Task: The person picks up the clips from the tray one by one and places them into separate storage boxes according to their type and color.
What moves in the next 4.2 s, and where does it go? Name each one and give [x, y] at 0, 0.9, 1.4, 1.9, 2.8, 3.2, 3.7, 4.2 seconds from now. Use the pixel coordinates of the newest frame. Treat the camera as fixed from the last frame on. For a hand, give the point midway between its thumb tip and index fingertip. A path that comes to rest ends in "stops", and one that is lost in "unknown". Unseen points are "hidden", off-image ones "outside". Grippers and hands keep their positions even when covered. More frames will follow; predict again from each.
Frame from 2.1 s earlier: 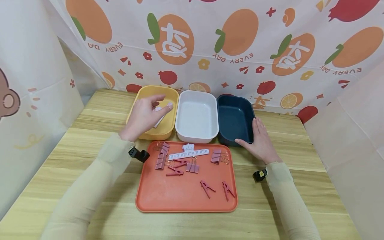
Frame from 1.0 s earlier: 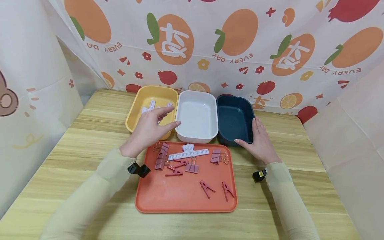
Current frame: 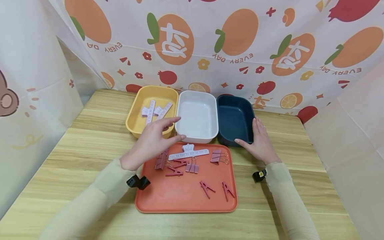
long lilac plastic bag clip: [188, 153] [188, 153] [188, 153] [189, 152] [191, 159] stops
left hand: [172, 127] [175, 138] [179, 148] [183, 150] [182, 157] [181, 157] [181, 157] [183, 155]

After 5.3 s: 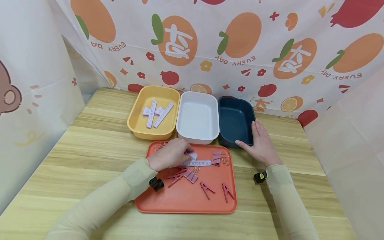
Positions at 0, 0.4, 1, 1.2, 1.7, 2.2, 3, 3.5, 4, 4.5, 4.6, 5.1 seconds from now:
long lilac plastic bag clip: [193, 161] [192, 161] [193, 158] [193, 155] [191, 146] [188, 141] [176, 126] [171, 118] [166, 111] [161, 109] [160, 109] [161, 120]
left hand: [184, 156] [185, 156] [185, 152] [185, 150] [181, 142] [176, 136] [161, 120] [155, 113] [150, 106] [144, 104] [143, 105] [143, 107]

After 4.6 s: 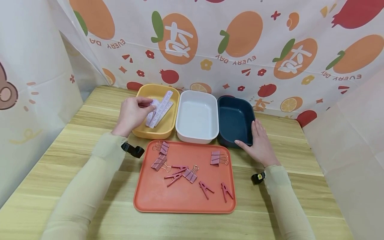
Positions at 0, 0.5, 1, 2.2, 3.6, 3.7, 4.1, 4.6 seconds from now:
long lilac plastic bag clip: [160, 108] [160, 119] [165, 119] stops
left hand: [143, 104] [142, 106] [143, 102] [151, 107] [158, 147] [158, 152] [154, 162] [152, 164]

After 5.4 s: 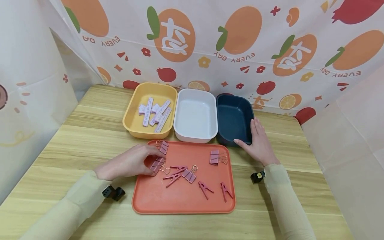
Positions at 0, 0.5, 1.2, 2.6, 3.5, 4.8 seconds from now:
pink binder clip: [157, 166] [158, 166] [165, 160] [186, 135] [190, 115] [189, 99]
left hand: [150, 166] [151, 166] [157, 160] [179, 135] [182, 116] [183, 99]

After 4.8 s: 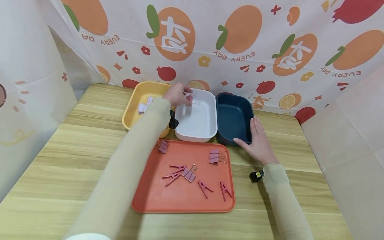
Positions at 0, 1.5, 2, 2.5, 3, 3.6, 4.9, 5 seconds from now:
pink binder clip: [189, 99] [188, 112] stops
left hand: [182, 98] [198, 103] [206, 117] [212, 132] [212, 143] [214, 155] [210, 158] [210, 159]

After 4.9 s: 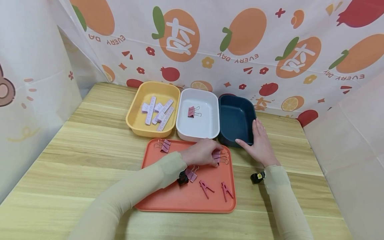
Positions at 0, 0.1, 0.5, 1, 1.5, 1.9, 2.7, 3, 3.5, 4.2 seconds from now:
pink binder clip: [217, 157] [217, 157] [217, 157] [218, 159] [218, 155] [217, 152] [209, 136] [207, 127] [205, 117] [205, 109]
left hand: [212, 159] [212, 159] [213, 159] [214, 159] [214, 155] [212, 152] [205, 135] [202, 126] [200, 117] [199, 109]

